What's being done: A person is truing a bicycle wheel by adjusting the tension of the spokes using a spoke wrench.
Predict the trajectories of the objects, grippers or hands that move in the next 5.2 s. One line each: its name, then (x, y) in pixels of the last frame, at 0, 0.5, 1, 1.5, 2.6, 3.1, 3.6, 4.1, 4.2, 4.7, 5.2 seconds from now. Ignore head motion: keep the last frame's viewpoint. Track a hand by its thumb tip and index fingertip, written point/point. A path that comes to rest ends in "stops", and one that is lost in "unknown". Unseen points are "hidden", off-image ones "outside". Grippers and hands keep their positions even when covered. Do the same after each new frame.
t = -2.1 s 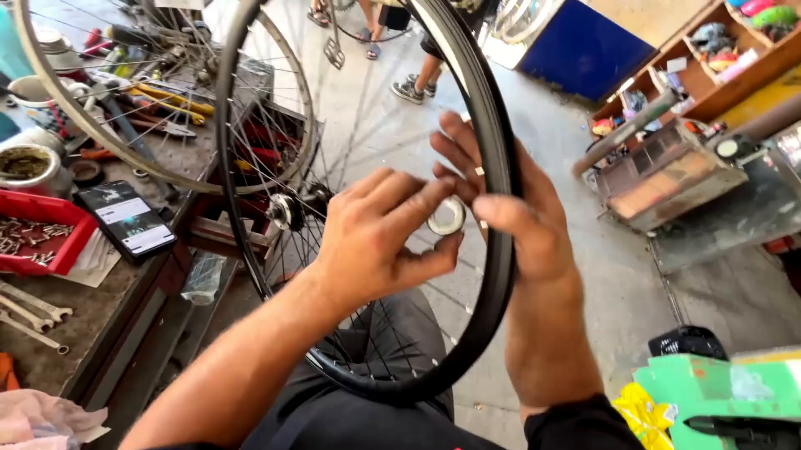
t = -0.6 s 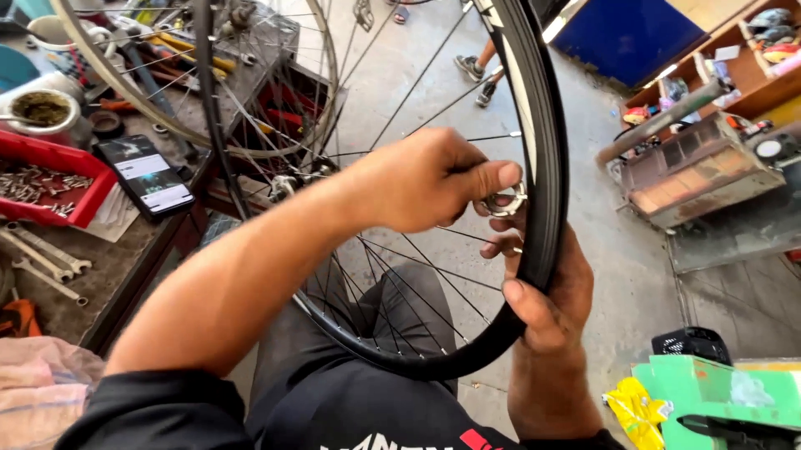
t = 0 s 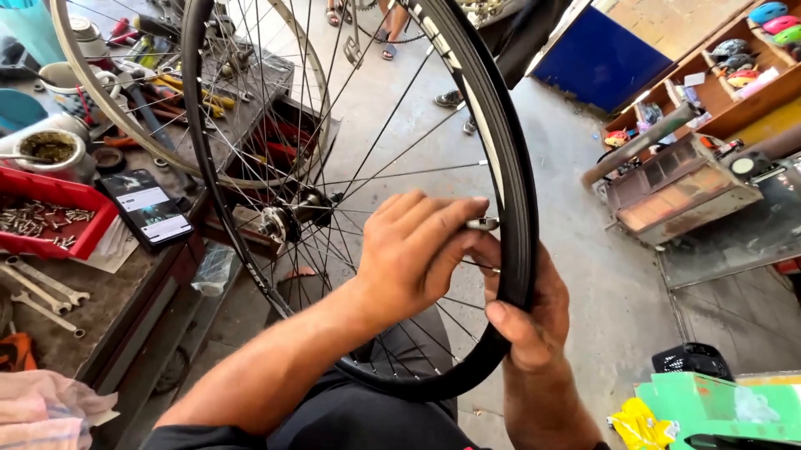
black bicycle wheel: (307, 212) (309, 221) (415, 246) (387, 235) (394, 232) (376, 244) (373, 243) (347, 233) (335, 226) (310, 225) (364, 232)
round silver spoke wrench: (481, 224) (477, 275) (489, 298) (464, 261) (463, 249) (453, 251) (417, 263) (442, 284) (438, 283) (448, 282) (478, 291)
left hand: (474, 231)/(481, 201) (482, 268)/(494, 245) (495, 318)/(503, 275) (468, 283)/(481, 225) (463, 272)/(465, 233) (455, 273)/(455, 229) (414, 256)/(407, 240) (460, 311)/(450, 267) (456, 307)/(440, 267) (468, 307)/(454, 261) (495, 319)/(483, 269)
right hand: (495, 306)/(506, 223) (480, 332)/(509, 251) (522, 293)/(505, 197) (501, 327)/(517, 243) (498, 334)/(529, 235) (489, 323)/(509, 230) (495, 347)/(490, 266) (475, 367)/(480, 290) (472, 368)/(475, 289) (475, 336)/(474, 270) (538, 289)/(530, 206)

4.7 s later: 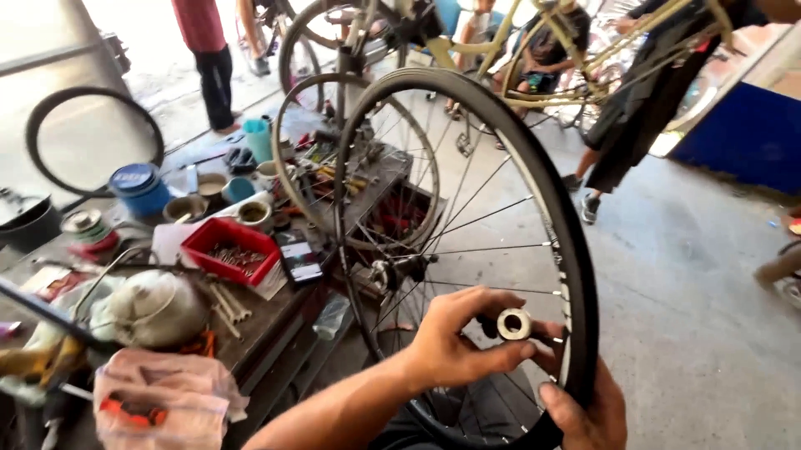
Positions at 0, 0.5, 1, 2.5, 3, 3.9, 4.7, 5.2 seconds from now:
black bicycle wheel: (407, 269) (443, 272) (430, 267) (431, 257) (429, 258) stops
round silver spoke wrench: (513, 324) (546, 341) (568, 282) (564, 286) (558, 288) (557, 303) (552, 280) (547, 290)
left hand: (531, 349)/(520, 307) (564, 371)/(552, 320) (581, 306)/(571, 261) (561, 289)/(562, 270) (555, 298)/(555, 274) (560, 311)/(573, 279) (554, 299)/(549, 259) (545, 311)/(548, 278)
right hand: (544, 388)/(549, 327) (599, 339)/(593, 263) (589, 354)/(591, 281) (571, 357)/(597, 286) (575, 360)/(587, 297) (585, 274)/(572, 211) (563, 338)/(576, 265) (559, 347)/(573, 283)

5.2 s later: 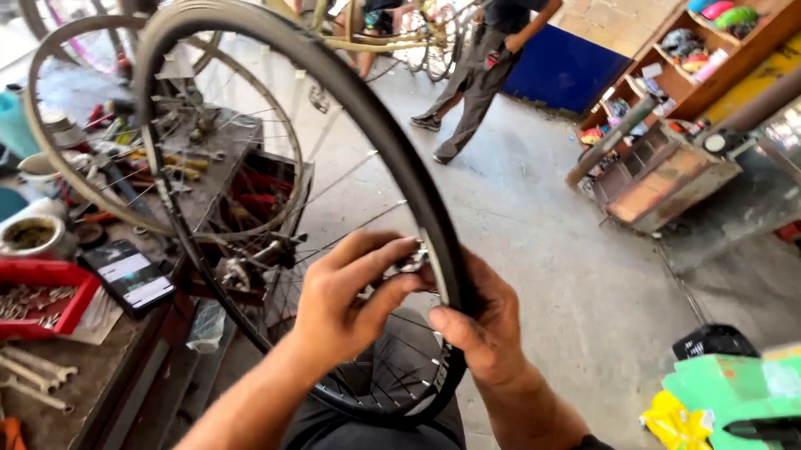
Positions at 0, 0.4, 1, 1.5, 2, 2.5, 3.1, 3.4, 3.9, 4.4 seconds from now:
black bicycle wheel: (269, 256) (290, 256) (328, 244) (301, 240) (301, 245) (328, 233) (332, 232) (333, 228) (351, 229) (326, 227)
round silver spoke wrench: (412, 257) (408, 289) (416, 290) (434, 248) (435, 237) (432, 249) (435, 242) (429, 247) (418, 241) (401, 265)
left hand: (413, 280)/(411, 244) (410, 269)/(423, 284) (430, 301)/(426, 262) (448, 262)/(429, 234) (449, 253)/(437, 225) (442, 263)/(430, 237) (447, 257)/(436, 235) (448, 259)/(433, 238) (419, 260)/(413, 223) (406, 246)/(412, 247)
right hand: (433, 311)/(436, 241) (429, 342)/(429, 290) (442, 277)/(414, 195) (465, 306)/(450, 231) (458, 316)/(450, 242) (451, 326)/(448, 248) (442, 333)/(463, 250) (439, 334)/(454, 248) (442, 318)/(458, 221) (460, 282)/(453, 255)

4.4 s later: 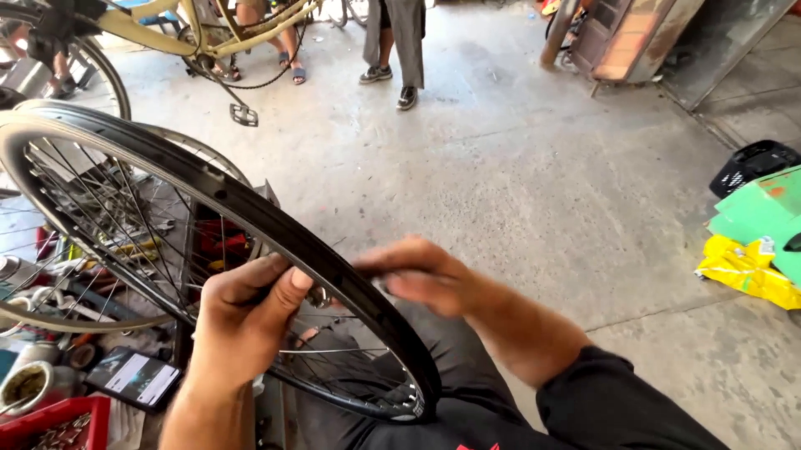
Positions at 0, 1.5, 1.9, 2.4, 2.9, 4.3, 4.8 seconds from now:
black bicycle wheel: (210, 300) (239, 311) (239, 332) (225, 330) (216, 335) (221, 343) (202, 340)
round silver spoke wrench: (317, 294) (333, 291) (360, 299) (355, 281) (350, 279) (318, 287) (335, 284)
left hand: (309, 275)/(326, 267) (333, 293)/(320, 272) (375, 306)/(352, 275) (371, 288)/(341, 260) (378, 284)/(329, 261) (310, 290)/(326, 310) (344, 297)/(323, 268)
right hand: (380, 288)/(350, 271) (376, 350)/(349, 315) (349, 287)/(285, 211) (412, 324)/(371, 247) (403, 335)/(361, 256) (383, 365)/(353, 278) (387, 336)/(365, 260)

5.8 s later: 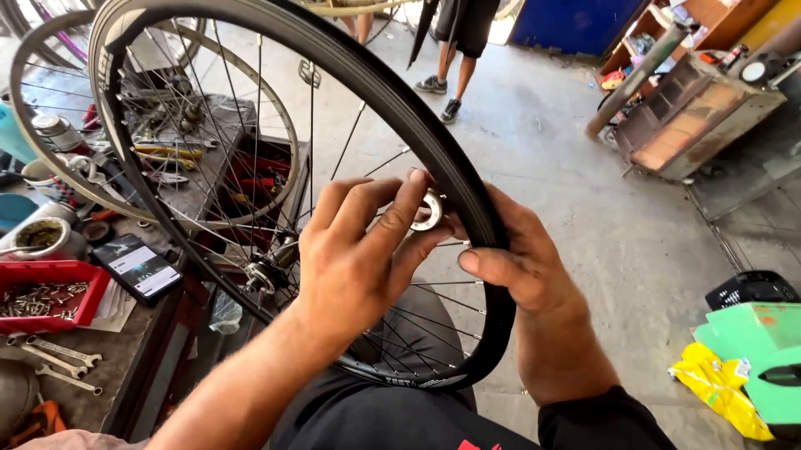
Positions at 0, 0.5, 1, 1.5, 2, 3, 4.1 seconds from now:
black bicycle wheel: (285, 260) (277, 266) (271, 268) (264, 256) (275, 258) stops
round silver spoke wrench: (425, 210) (419, 204) (420, 217) (429, 258) (418, 217) (415, 219) (410, 204)
left hand: (448, 222)/(420, 173) (430, 221)/(419, 186) (418, 235)/(421, 199) (439, 307)/(427, 225) (442, 232)/(409, 187) (440, 253)/(414, 191) (440, 224)/(400, 171)
right hand: (465, 255)/(442, 174) (459, 261)/(433, 174) (460, 267)/(442, 184) (460, 305)/(463, 232) (467, 253)/(453, 172) (450, 277)/(442, 199) (459, 253)/(439, 182)

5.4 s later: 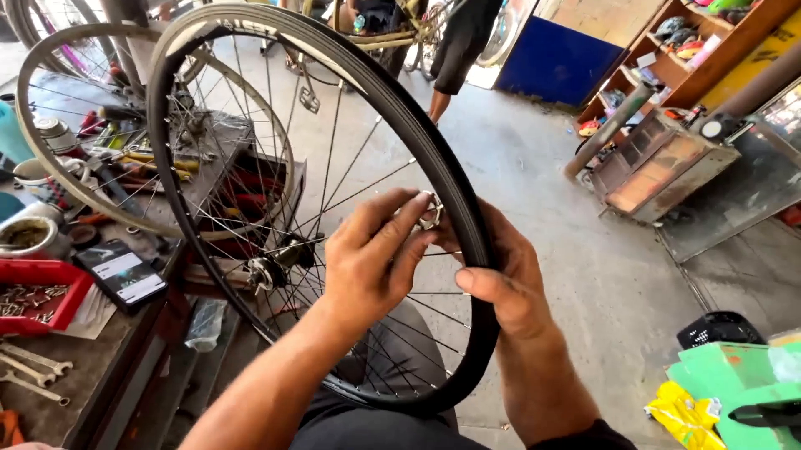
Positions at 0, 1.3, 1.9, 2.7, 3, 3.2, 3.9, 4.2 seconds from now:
black bicycle wheel: (290, 260) (298, 256) (289, 264) (281, 261) (279, 263) (287, 245) (333, 200) (340, 163)
round silver spoke wrench: (429, 212) (429, 220) (432, 223) (429, 227) (430, 239) (425, 260) hidden hidden
left hand: (430, 228)/(424, 196) (454, 237)/(420, 186) (446, 248)/(435, 198) (436, 240)/(432, 203) (429, 218)/(441, 221) (440, 287)/(434, 232) (415, 288)/(413, 234) (431, 261)/(433, 217)
right hand: (450, 276)/(443, 200) (474, 263)/(452, 197) (467, 277)/(453, 206) (464, 276)/(464, 211) (462, 293)/(471, 228) (450, 311)/(464, 246) (560, 160)/(541, 171) (519, 92)/(526, 111)

